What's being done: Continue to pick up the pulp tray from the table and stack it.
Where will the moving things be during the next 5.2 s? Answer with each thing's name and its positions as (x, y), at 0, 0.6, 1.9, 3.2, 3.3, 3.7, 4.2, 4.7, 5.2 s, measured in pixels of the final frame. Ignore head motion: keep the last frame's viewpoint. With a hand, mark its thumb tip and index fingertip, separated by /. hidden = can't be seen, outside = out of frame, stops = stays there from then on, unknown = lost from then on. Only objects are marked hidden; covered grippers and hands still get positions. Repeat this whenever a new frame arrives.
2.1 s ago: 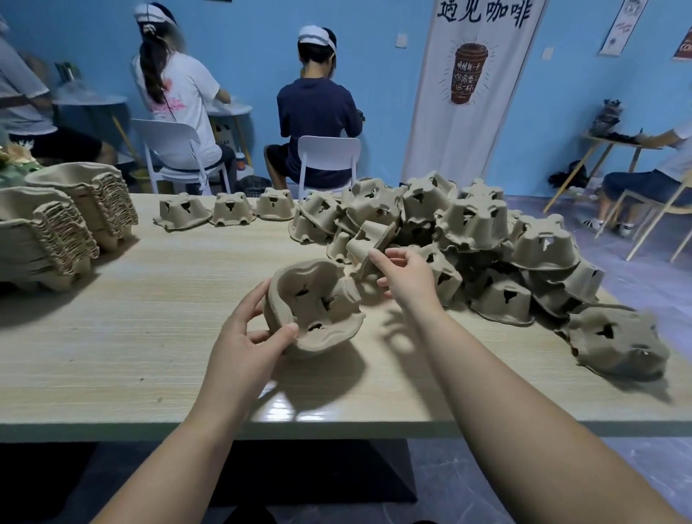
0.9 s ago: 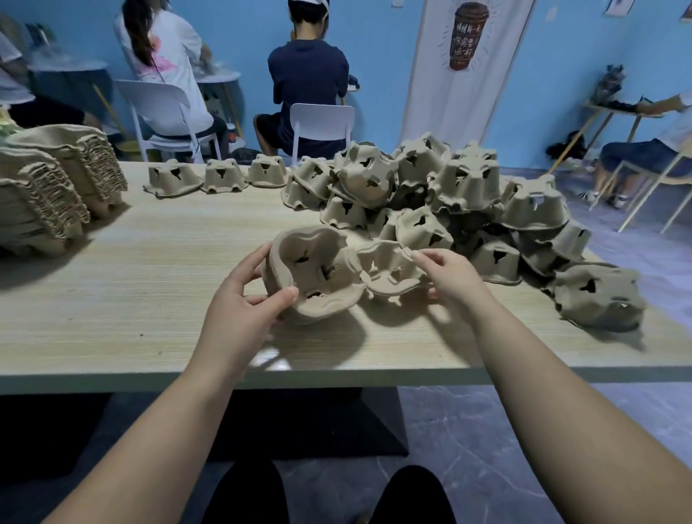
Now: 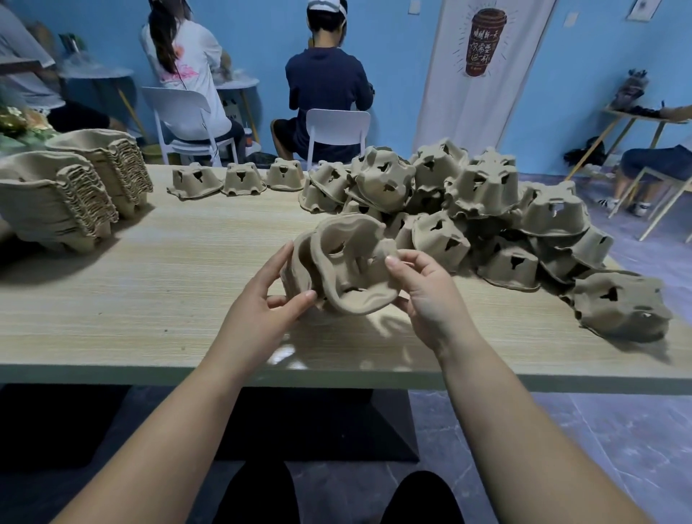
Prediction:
stack of nested pulp trays: (306, 270) (330, 272) (373, 263) (342, 268) (347, 267) (351, 274) (348, 273) (337, 275) (336, 285)
brown pulp cup tray: (355, 264) (337, 269) hidden hidden hidden hidden hidden hidden hidden
brown pulp cup tray: (440, 240) (440, 240) (447, 284) (435, 301) (433, 296) (439, 300) (410, 268) (386, 269) (372, 276)
left hand: (319, 292)/(299, 232) (335, 292)/(301, 231) (356, 279)/(340, 225) (326, 279)/(310, 227) (336, 278)/(316, 225) (346, 294)/(322, 233) (341, 293)/(321, 240) (343, 311)/(321, 252) (371, 316)/(343, 258)
right hand: (383, 259)/(391, 256) (364, 272)/(373, 252) (483, 267)/(481, 264) (442, 269)/(436, 250) (455, 278)/(452, 253) (434, 281)/(437, 258) (431, 260)/(421, 250) (408, 253)/(401, 245) (388, 269)/(393, 250)

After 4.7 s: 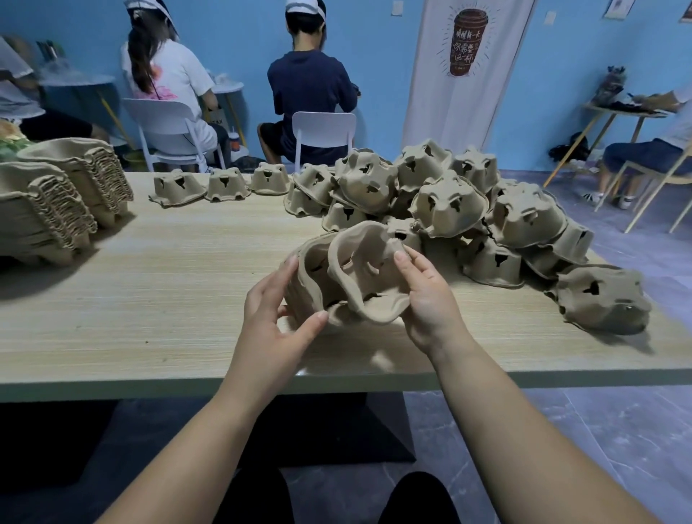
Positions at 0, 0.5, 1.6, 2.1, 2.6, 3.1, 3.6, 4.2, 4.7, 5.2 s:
stack of nested pulp trays: (318, 279) (316, 289) (358, 270) (370, 263) (368, 267) (369, 271) (367, 272) (365, 272) (365, 275) (357, 274)
brown pulp cup tray: (370, 271) (356, 278) (374, 270) hidden hidden hidden hidden hidden hidden hidden
brown pulp cup tray: (449, 205) (449, 205) (449, 205) (448, 205) (454, 210) (454, 281) (438, 299) (434, 303) (439, 310) (392, 272)
left hand: (326, 315)/(300, 257) (352, 320)/(322, 262) (377, 284)/(361, 237) (383, 280)/(370, 230) (381, 284)/(368, 233) (379, 286)/(362, 234) (376, 286)/(360, 237) (376, 290)/(360, 241) (374, 293)/(358, 244) (358, 285)/(359, 242)
right hand: (391, 254)/(384, 246) (372, 271)/(376, 252) (381, 266)/(382, 255) (472, 199)/(480, 216) (472, 221)/(478, 224) (490, 286)/(487, 285) (492, 287)/(493, 278) (458, 294)/(465, 269) (439, 287)/(440, 273) (400, 253)/(409, 238)

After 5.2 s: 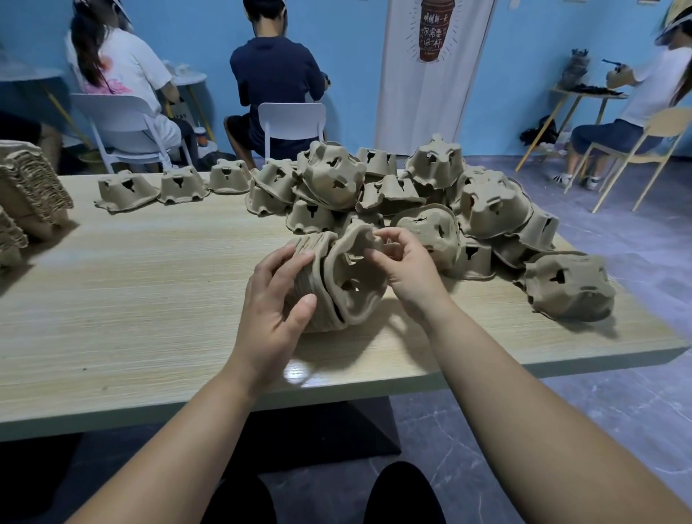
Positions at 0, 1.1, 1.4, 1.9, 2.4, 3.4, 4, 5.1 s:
stack of nested pulp trays: (311, 281) (325, 278) (328, 277) (328, 277) (329, 280) (327, 280) (319, 276) (334, 275)
brown pulp cup tray: (429, 234) (429, 234) (427, 238) (418, 247) (412, 301) (392, 271) (358, 266) hidden
left hand: (312, 293)/(312, 246) (335, 289)/(323, 248) (336, 291)/(324, 249) (335, 294)/(322, 249) (333, 292)/(320, 248) (335, 294)/(323, 250) (336, 298)/(323, 250) (340, 284)/(335, 244)
right hand: (362, 252)/(371, 236) (375, 269)/(370, 247) (434, 242)/(460, 233) (443, 255)/(443, 242) (461, 311)/(450, 295) (425, 278)/(427, 265) (372, 302)/(370, 281) (423, 244)/(425, 250)

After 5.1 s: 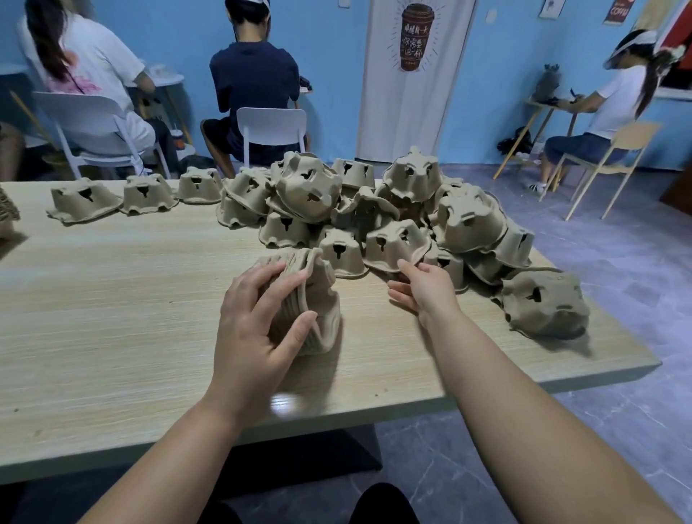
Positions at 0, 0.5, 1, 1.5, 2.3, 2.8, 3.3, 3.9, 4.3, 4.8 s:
stack of nested pulp trays: (302, 300) (300, 302) (292, 303) (292, 303) (295, 302) (286, 300) (293, 297) (298, 300) stops
brown pulp cup tray: (397, 245) (404, 262) (349, 287) (345, 300) (340, 282) (315, 295) (314, 291) hidden hidden hidden
brown pulp cup tray: (370, 210) (370, 210) (370, 210) (370, 210) (370, 210) (370, 210) (370, 210) (355, 235) (393, 302) (376, 301)
left hand: (308, 310)/(303, 266) (306, 311)/(301, 268) (305, 313)/(300, 267) (305, 315)/(298, 269) (305, 317)/(299, 269) (300, 323)/(295, 271) (303, 307)/(303, 263) stops
right hand: (399, 260)/(402, 267) (421, 273)/(419, 270) (371, 338)/(368, 328) (347, 328)/(354, 320) (354, 304)/(351, 284) (325, 315)/(311, 297) (318, 318)/(308, 307) (371, 260)/(374, 261) (425, 302)/(426, 304) (373, 335)/(377, 315)

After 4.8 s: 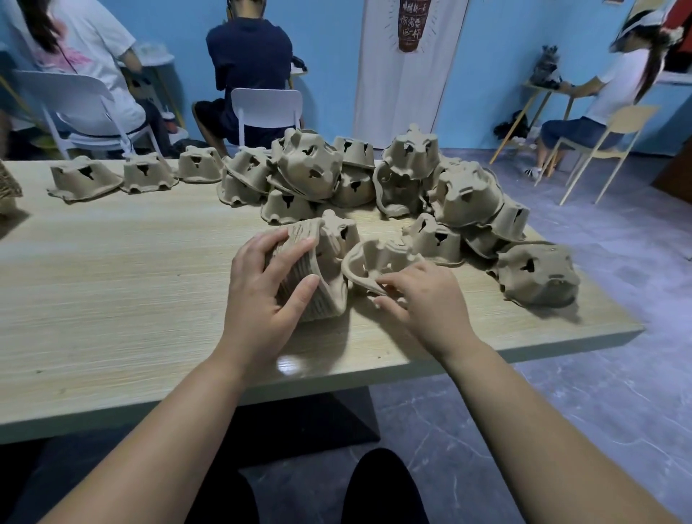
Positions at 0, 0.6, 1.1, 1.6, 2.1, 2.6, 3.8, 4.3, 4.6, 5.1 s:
stack of nested pulp trays: (309, 269) (300, 268) (302, 264) (278, 263) (265, 266) (264, 265) (267, 268) (266, 267) (267, 268) (261, 265)
brown pulp cup tray: (379, 267) (341, 249) (334, 256) (302, 255) hidden hidden hidden hidden hidden hidden
brown pulp cup tray: (341, 232) (341, 232) (341, 232) (341, 232) (326, 238) (325, 259) (340, 262) (352, 256) (365, 260) (300, 256)
left hand: (311, 273)/(311, 234) (310, 274)/(308, 234) (314, 276)/(311, 233) (295, 274)/(285, 237) (280, 271)/(269, 237) (276, 273)/(267, 237) stops
right hand: (375, 303)/(379, 284) (362, 287)/(364, 258) (343, 293)/(334, 276) (307, 306)/(296, 284) (320, 249)/(348, 212) (344, 262)/(337, 266) (364, 271)/(382, 237) (373, 292)/(366, 275) (379, 267)/(368, 256) (305, 286)/(300, 270)

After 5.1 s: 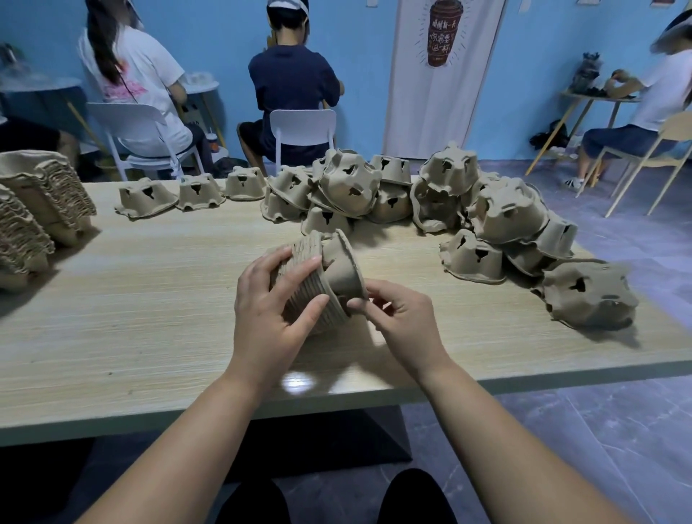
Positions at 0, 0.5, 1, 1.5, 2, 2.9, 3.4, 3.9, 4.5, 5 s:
stack of nested pulp trays: (309, 281) (306, 279) (320, 272) (335, 280) (333, 280) (332, 282) (335, 281) (333, 282) (329, 283) (326, 278)
brown pulp cup tray: (507, 211) (507, 211) (507, 211) (507, 211) (499, 203) (400, 288) (419, 283) (408, 276) (381, 267) (355, 269)
left hand: (321, 292)/(316, 254) (327, 292)/(316, 250) (356, 283)/(352, 255) (344, 279)/(336, 246) (345, 280)/(338, 247) (344, 282)/(337, 247) (338, 288)/(330, 245) (340, 288)/(332, 246) stops
right hand: (349, 301)/(344, 286) (335, 304)/(325, 280) (354, 303)/(341, 288) (441, 235)/(446, 217) (483, 219)/(520, 189) (433, 261)/(437, 257) (448, 270)/(456, 261) (390, 287)/(392, 277) (390, 282)/(387, 280) (360, 300)/(345, 281)

